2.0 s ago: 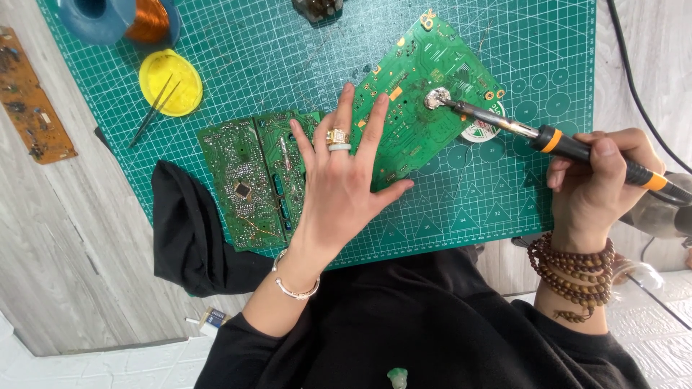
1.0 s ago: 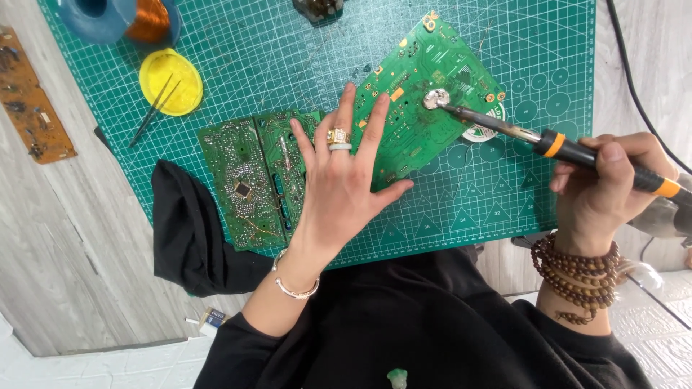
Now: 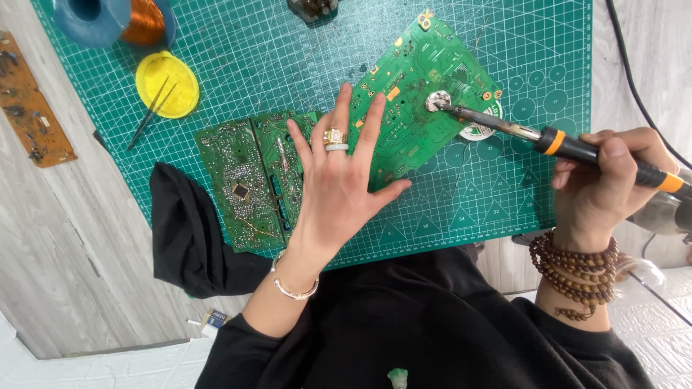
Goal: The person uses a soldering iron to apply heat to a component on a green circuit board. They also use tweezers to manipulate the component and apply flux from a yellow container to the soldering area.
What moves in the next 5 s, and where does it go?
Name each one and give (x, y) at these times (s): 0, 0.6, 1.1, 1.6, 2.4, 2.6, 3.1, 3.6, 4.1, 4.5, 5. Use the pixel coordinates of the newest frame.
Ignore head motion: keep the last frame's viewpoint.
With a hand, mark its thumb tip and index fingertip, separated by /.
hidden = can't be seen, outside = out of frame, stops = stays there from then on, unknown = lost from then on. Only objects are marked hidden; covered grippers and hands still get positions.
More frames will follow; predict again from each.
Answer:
black and orange soldering iron: (562, 145) (557, 138) (560, 139) (571, 135) (571, 129) (565, 131) (562, 133) (560, 136) (563, 143) (551, 145) (545, 144)
right hand: (612, 137)/(593, 153) (604, 130)/(587, 148) (608, 132)/(585, 145) (620, 126)/(592, 143) (618, 120)/(588, 134) (610, 122)/(584, 136) (604, 127)/(581, 137) (599, 134)/(587, 141) (604, 144)/(586, 143) (583, 151)/(578, 146) (568, 160)/(569, 147)

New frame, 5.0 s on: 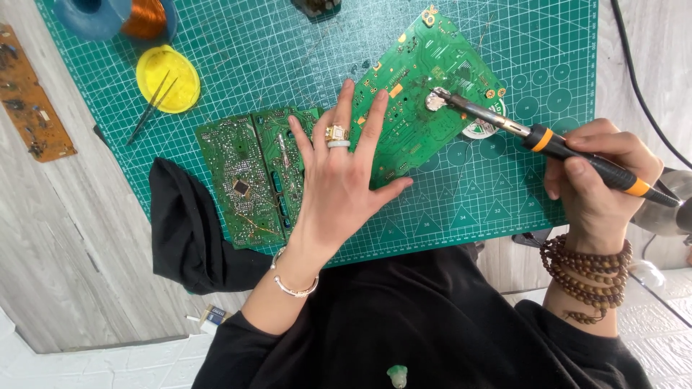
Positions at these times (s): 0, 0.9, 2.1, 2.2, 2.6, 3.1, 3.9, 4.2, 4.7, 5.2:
right hand: (572, 159)/(573, 146) (573, 159)/(570, 145) (586, 146)/(563, 134) (593, 146)/(568, 135) (583, 151)/(561, 139) (585, 151)/(561, 143) (592, 136)/(563, 133) (594, 131)/(564, 132) (597, 130)/(565, 132) (598, 126)/(563, 130)

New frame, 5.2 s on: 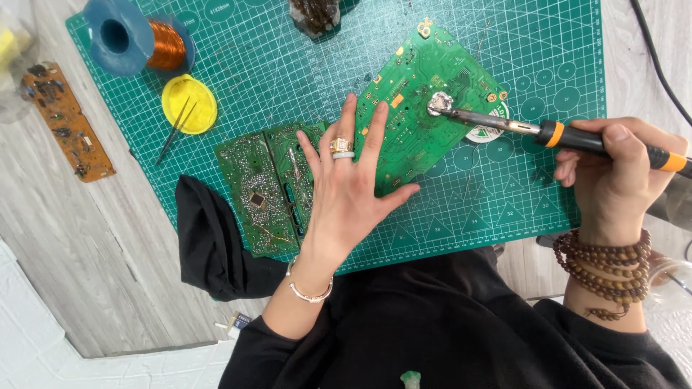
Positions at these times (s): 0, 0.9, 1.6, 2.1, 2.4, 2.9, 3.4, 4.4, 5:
right hand: (609, 122)/(573, 128) (602, 114)/(578, 123) (607, 114)/(581, 122) (608, 114)/(581, 124) (612, 113)/(583, 121) (610, 114)/(583, 124) (615, 118)/(586, 124) (616, 121)/(582, 128) (608, 120)/(578, 128)

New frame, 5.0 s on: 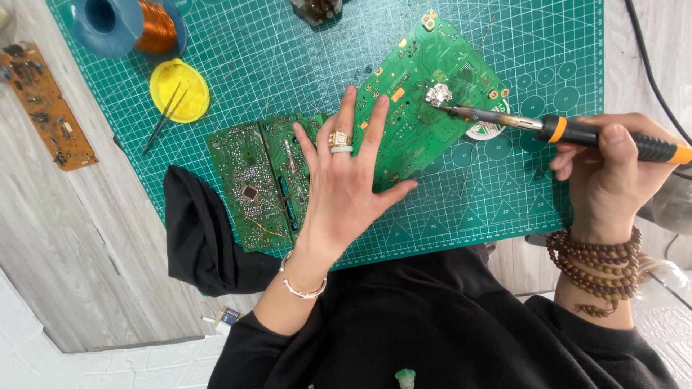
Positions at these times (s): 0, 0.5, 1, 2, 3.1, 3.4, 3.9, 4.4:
right hand: (608, 120)/(577, 127) (612, 121)/(585, 125) (617, 120)/(588, 123) (599, 142)/(580, 138) (606, 139)/(581, 139) (617, 137)/(589, 136) (609, 133)/(582, 135) (608, 131)/(581, 135)

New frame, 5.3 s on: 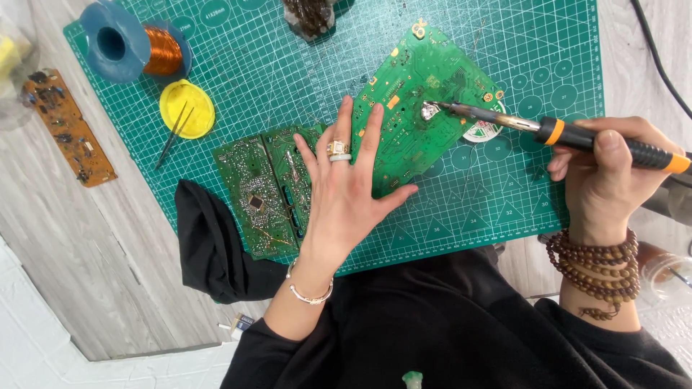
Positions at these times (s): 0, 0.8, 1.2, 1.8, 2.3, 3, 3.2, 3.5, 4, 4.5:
left hand: (415, 187)/(378, 109) (417, 188)/(378, 110) (417, 187)/(377, 110) (417, 187)/(378, 110) (420, 187)/(376, 109) (475, 276)/(469, 257) (471, 261)/(468, 245) (453, 241)/(456, 254) (476, 265)/(446, 260) (472, 266)/(460, 259)
right hand: (604, 127)/(580, 130) (605, 126)/(580, 129) (603, 129)/(579, 130) (600, 133)/(582, 133) (599, 131)/(578, 136) (599, 122)/(572, 132) (598, 124)/(570, 131) (601, 133)/(583, 144) (597, 129)/(576, 139) (620, 117)/(586, 135)

